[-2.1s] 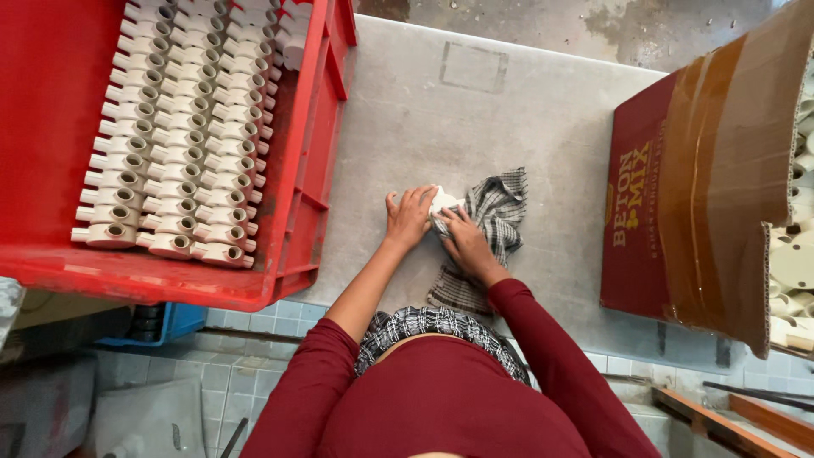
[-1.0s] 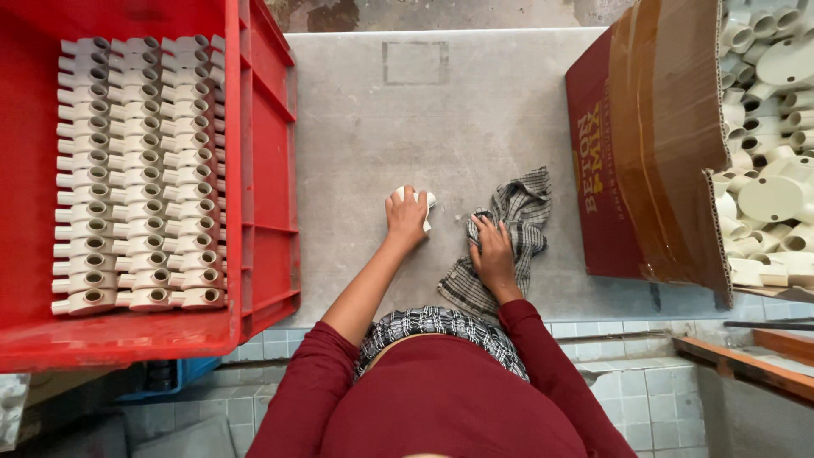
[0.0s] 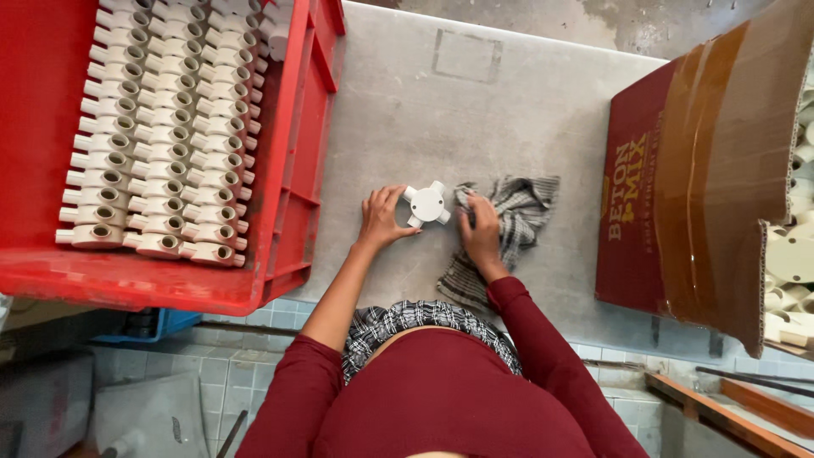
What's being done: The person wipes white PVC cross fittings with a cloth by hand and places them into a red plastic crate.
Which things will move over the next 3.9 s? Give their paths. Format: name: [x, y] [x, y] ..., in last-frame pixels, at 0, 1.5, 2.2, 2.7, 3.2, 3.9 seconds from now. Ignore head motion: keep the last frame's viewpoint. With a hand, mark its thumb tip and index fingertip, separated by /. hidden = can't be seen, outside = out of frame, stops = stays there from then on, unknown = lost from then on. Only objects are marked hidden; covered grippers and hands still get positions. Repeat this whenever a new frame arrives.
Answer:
white PVC cross fitting: [427, 205] [429, 203] [420, 204] [431, 218] [430, 223] [429, 214]
gray checked cloth: [505, 232] [486, 227] [467, 207] [494, 249] [474, 249] [462, 230]
left hand: [418, 233]/[406, 189] [421, 230]/[413, 188] [422, 230]/[406, 173] [423, 246]/[416, 202] [422, 248]/[420, 212] [414, 235]/[418, 197]
right hand: [459, 210]/[465, 202] [465, 221]/[469, 210] [431, 225]/[427, 206] [451, 247]/[458, 250] [450, 226]/[457, 227] [414, 238]/[408, 234]

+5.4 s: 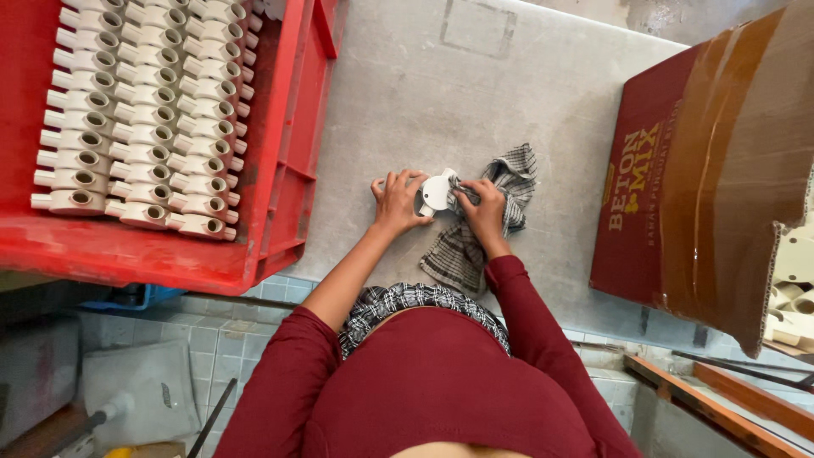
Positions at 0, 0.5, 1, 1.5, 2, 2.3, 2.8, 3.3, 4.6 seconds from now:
gray checked cloth: [490, 216] [486, 227] [482, 229] [485, 221] [485, 226] [492, 228] [482, 212] [479, 208] [473, 224]
left hand: [428, 222]/[426, 180] [426, 223]/[433, 179] [422, 223]/[438, 185] [421, 219]/[435, 185] [422, 221]/[436, 186] [422, 222]/[437, 186] [423, 219]/[438, 184] [421, 220]/[435, 156] [420, 214]/[441, 181]
right hand: [455, 191]/[458, 183] [466, 205]/[467, 197] [464, 196]/[465, 185] [477, 196]/[476, 191] [483, 188]/[490, 185] [482, 190]/[487, 185] [441, 212]/[438, 206] [427, 212]/[429, 207] [461, 205]/[463, 200]

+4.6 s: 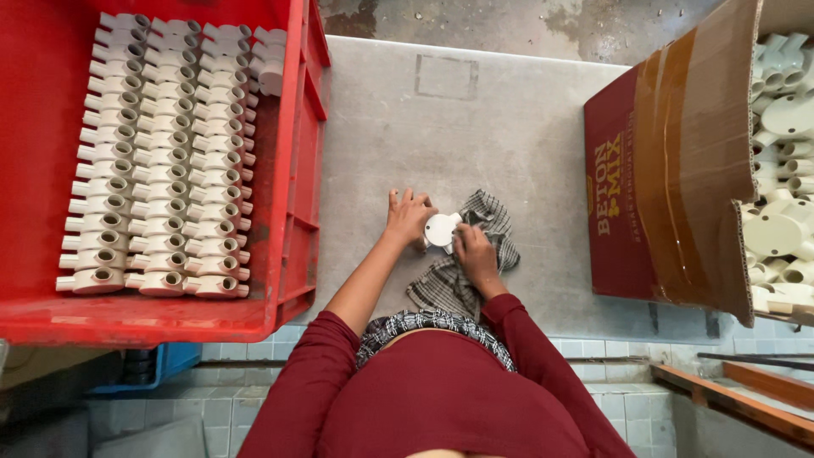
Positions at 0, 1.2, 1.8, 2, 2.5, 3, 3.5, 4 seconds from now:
white PVC cross fitting: [440, 230] [438, 220] [408, 178] [364, 144] [213, 55] [253, 76] [276, 82] [278, 91]
gray checked cloth: [471, 252] [519, 248] stops
left hand: [420, 248]/[436, 216] [423, 198]/[409, 210] [393, 172]/[389, 172] [358, 160]/[335, 133] [168, 40]/[184, 36] [200, 49]/[225, 52] [228, 53]/[259, 76] [219, 53]/[256, 74]
right hand: [457, 234]/[457, 229] [438, 220]/[464, 207] [420, 190]/[443, 166] [385, 164]/[406, 124] [230, 75]/[262, 31] [271, 56]/[284, 72] [304, 72]/[317, 87] [308, 79]/[311, 93]

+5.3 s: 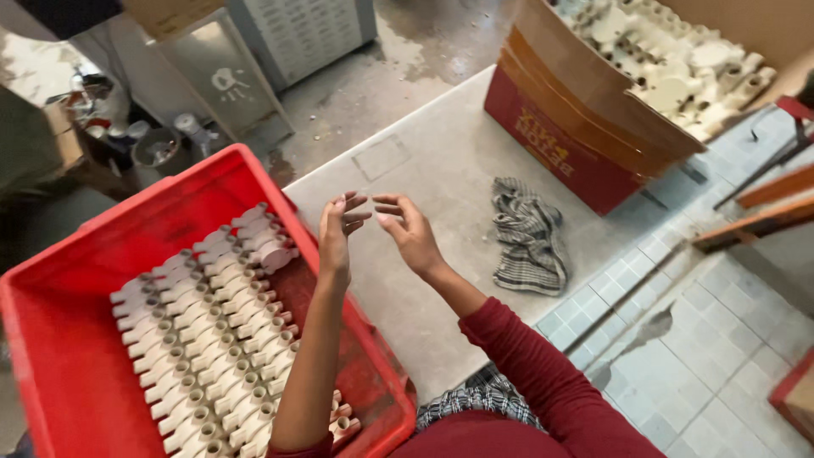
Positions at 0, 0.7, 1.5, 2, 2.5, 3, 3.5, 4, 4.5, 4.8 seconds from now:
white PVC cross fitting: hidden hidden [683, 90] [705, 73] [711, 61] outside [567, 35] [444, 223] [440, 273] [443, 275]
left hand: [340, 200]/[354, 192] outside/[665, 16] [738, 17]/[691, 61] [753, 12]/[697, 52] outside/[712, 48] outside [557, 44]/[533, 23] [428, 225]/[426, 223] [446, 268]/[422, 274] [456, 308]/[419, 268]
right hand: [380, 216]/[376, 196] [715, 11]/[705, 23] [703, 56]/[690, 78] [725, 41]/[704, 76] [727, 37]/[698, 69] outside [630, 45]/[579, 28] [473, 208]/[449, 206] [452, 269]/[448, 263] [513, 299]/[495, 285]

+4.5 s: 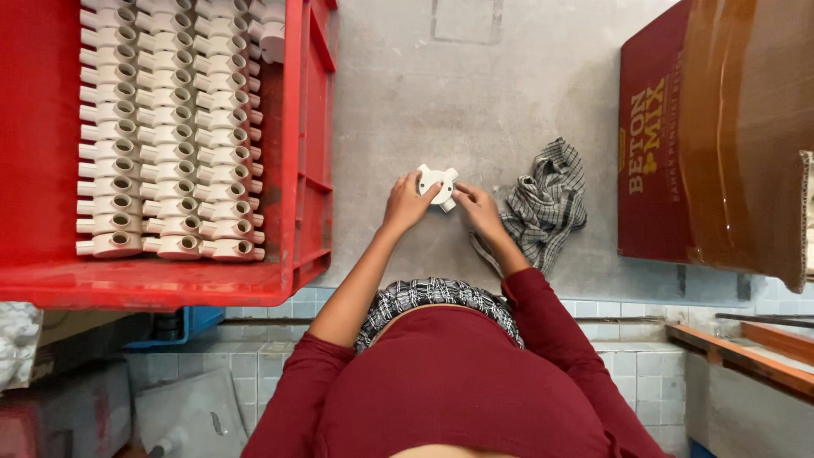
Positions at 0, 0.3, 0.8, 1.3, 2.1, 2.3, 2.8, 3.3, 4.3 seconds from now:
gray checked cloth: [544, 206] [543, 203] [502, 202] [493, 199] [493, 192] [494, 192] [499, 192] stops
left hand: [443, 185]/[420, 175] [424, 226]/[420, 167] [420, 219]/[424, 169] [420, 219]/[425, 172] [417, 218]/[427, 171] [418, 214]/[426, 169] [422, 213]/[424, 167] stops
right hand: [450, 190]/[453, 183] [479, 256]/[474, 234] [436, 182]/[432, 175] [431, 213]/[421, 192] [436, 229]/[421, 213] [443, 219]/[423, 206] [458, 214]/[451, 189] [487, 188]/[486, 191] [447, 208]/[442, 204]

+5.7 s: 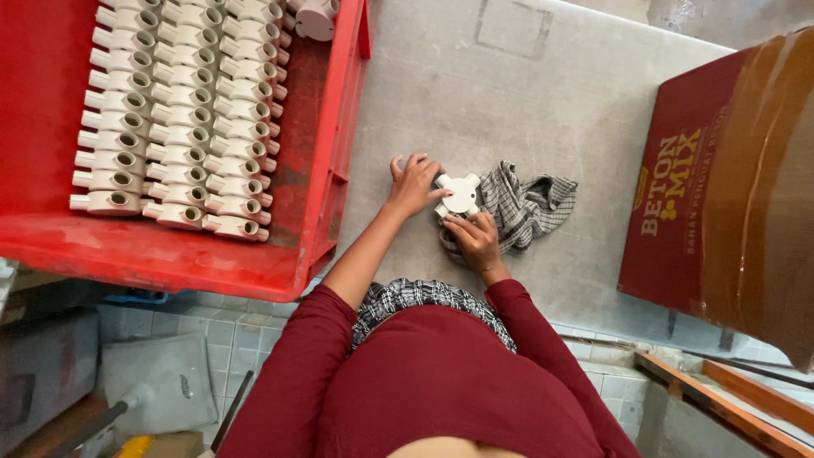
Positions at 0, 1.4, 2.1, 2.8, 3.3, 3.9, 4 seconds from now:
gray checked cloth: [515, 209] [538, 206] [556, 207] [544, 203] [540, 201] [530, 190] [524, 188]
left hand: [449, 193]/[443, 174] [450, 219]/[452, 176] [444, 218]/[450, 180] [443, 219]/[450, 183] [444, 219]/[449, 180] [438, 219]/[440, 156] [438, 219]/[441, 155]
right hand: [447, 225]/[445, 224] [485, 223]/[482, 217] [511, 207]/[509, 197] [490, 207]/[477, 194] [491, 203]/[485, 190] [472, 174]/[467, 164] [458, 181]/[455, 170]

